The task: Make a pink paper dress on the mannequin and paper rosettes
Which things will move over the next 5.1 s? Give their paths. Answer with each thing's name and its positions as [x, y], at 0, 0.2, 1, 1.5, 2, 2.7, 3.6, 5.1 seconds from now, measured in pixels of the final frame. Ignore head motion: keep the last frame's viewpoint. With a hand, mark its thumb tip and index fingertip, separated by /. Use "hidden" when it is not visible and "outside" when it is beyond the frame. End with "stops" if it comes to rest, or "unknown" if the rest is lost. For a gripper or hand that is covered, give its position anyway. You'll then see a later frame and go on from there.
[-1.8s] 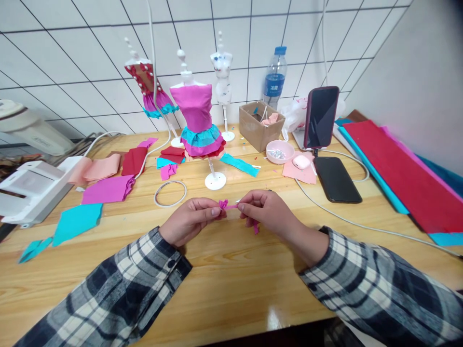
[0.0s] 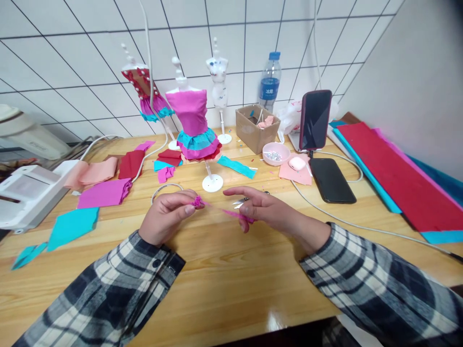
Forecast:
pink crepe paper rosette: [199, 202] [192, 195] [187, 185] [188, 185] [205, 193] [231, 209] stops
thin pink paper strip: [245, 225] [243, 213] [245, 198] [248, 199] [248, 228] [238, 233] [239, 234] [239, 229]
left hand: [196, 207]/[200, 206] [189, 201]/[190, 199] [190, 191]/[190, 188] [191, 190]/[191, 188] [207, 198]/[206, 199] [226, 216]/[230, 214] [225, 210]/[227, 213] [225, 215]/[227, 216]
right hand: [237, 210]/[224, 196] [244, 202]/[237, 200] [246, 205]/[240, 188] [247, 196]/[245, 191] [233, 212]/[232, 209] [226, 214]/[231, 218] [224, 216]/[231, 220] [227, 216]/[228, 205]

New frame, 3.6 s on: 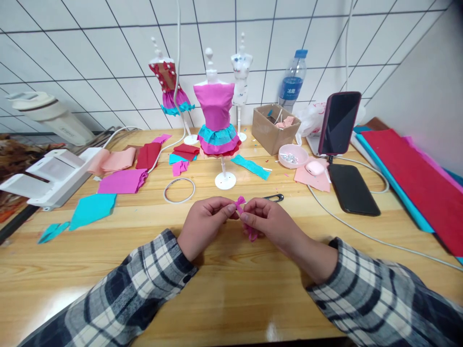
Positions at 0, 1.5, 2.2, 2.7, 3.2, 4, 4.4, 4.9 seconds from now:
pink crepe paper rosette: [241, 205] [244, 206] [244, 209] [245, 208] [242, 210] [240, 213] stops
right hand: [239, 214]/[244, 218] [241, 214]/[241, 203] [242, 213]/[244, 212] [243, 213]/[240, 210] [243, 216]/[239, 215] [246, 211]/[243, 205] [247, 210]/[246, 211] [240, 215]/[243, 212]

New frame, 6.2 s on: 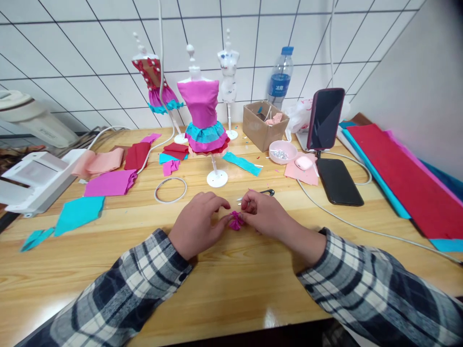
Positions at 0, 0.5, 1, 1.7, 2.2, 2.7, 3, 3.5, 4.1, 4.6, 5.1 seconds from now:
left hand: [231, 217]/[229, 212] [233, 223]/[234, 221] [233, 225]/[235, 222] [234, 226]/[236, 223] [233, 225]/[235, 223] [241, 228]/[236, 223] [234, 224]/[236, 221] [233, 224]/[232, 222] [234, 223]/[231, 223] [231, 221]/[231, 221] [231, 218]/[230, 216]
right hand: [241, 216]/[243, 213] [239, 221]/[239, 219] [243, 224]/[243, 222] [241, 227]/[242, 224] [244, 225]/[242, 223] [245, 221]/[241, 226] [245, 221]/[242, 224] [241, 221]/[241, 219] [239, 221]/[241, 223] [240, 219]/[240, 220] [241, 220]/[238, 219]

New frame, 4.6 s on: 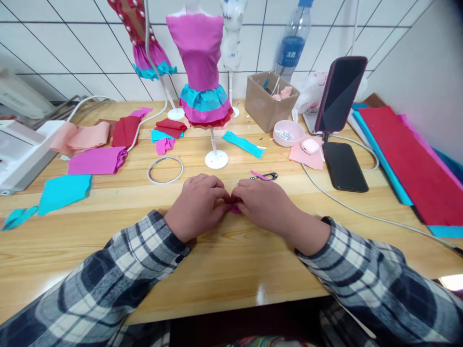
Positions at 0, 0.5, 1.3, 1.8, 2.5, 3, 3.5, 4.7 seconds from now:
pink crepe paper rosette: [234, 206] [233, 206] [234, 198] [230, 188] [233, 187] [235, 187] [234, 186] [229, 190]
left hand: [229, 204]/[230, 203] [230, 201]/[229, 198] [229, 190]/[227, 193] [231, 185]/[223, 189] [232, 193]/[231, 193] [233, 199]/[228, 196] [234, 199]/[226, 201] [235, 195]/[228, 186]
right hand: [239, 202]/[238, 203] [240, 203]/[237, 202] [228, 199]/[229, 199] [230, 197]/[227, 184] [232, 193]/[230, 177] [234, 192]/[232, 174] [236, 191]/[234, 171] [233, 198]/[232, 181]

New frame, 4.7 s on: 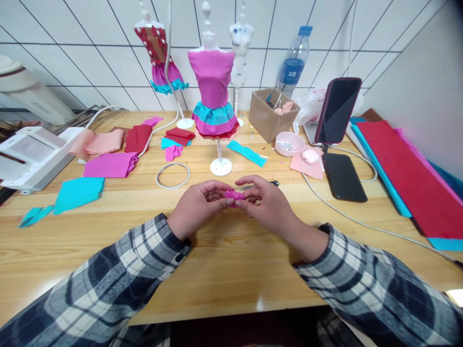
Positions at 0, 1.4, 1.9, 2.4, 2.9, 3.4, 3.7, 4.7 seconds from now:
pink crepe paper rosette: [234, 196] [232, 201] [225, 194] [223, 191] [226, 193] [227, 193] [227, 194] [229, 201]
black thread snips: [273, 183] [273, 183] [253, 188] [240, 188] [236, 191] [237, 192] [238, 193] [237, 197]
thin pink paper strip: [257, 180] [257, 180] [255, 197] [253, 215] [248, 219] [249, 219] [251, 223] [254, 225]
left hand: [239, 201]/[233, 192] [242, 209]/[241, 198] [230, 192]/[227, 193] [227, 189]/[227, 187] [229, 191]/[229, 188] [229, 191]/[229, 189] [231, 193]/[230, 191] [235, 200]/[234, 201]
right hand: [237, 203]/[236, 187] [235, 199]/[234, 200] [261, 188]/[260, 188] [243, 189]/[243, 199] [238, 197]/[238, 206] [239, 196]/[241, 206] [237, 198]/[240, 206] [236, 200]/[240, 207]

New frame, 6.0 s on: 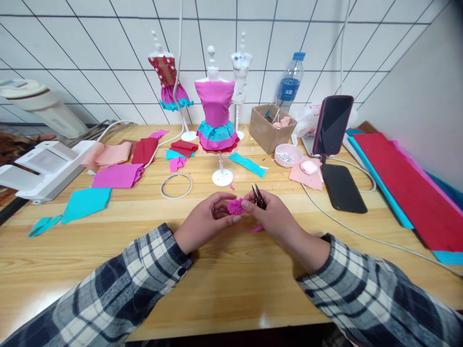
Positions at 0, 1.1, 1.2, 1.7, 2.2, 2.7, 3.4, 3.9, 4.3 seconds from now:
pink crepe paper rosette: [235, 207] [233, 209] [234, 210] [234, 212] [227, 200] [226, 201] [230, 205] [230, 207] [229, 209]
black thread snips: [258, 197] [257, 201] [258, 199] [256, 200] [242, 206] [238, 204] [240, 206] stops
thin pink paper strip: [258, 229] [257, 232] [257, 232] [255, 233] [258, 240] [263, 251] stops
left hand: [243, 217]/[241, 200] [243, 214]/[242, 213] [242, 217]/[241, 216] [240, 208]/[238, 211] [233, 201]/[231, 200] [231, 201]/[230, 200] [236, 204]/[235, 204] [236, 205]/[235, 204] [235, 208]/[235, 210]
right hand: [240, 203]/[244, 205] [237, 209]/[240, 205] [238, 209]/[239, 198] [238, 207]/[242, 208] [245, 199]/[241, 214] [239, 208]/[237, 215] [237, 212]/[238, 219] stops

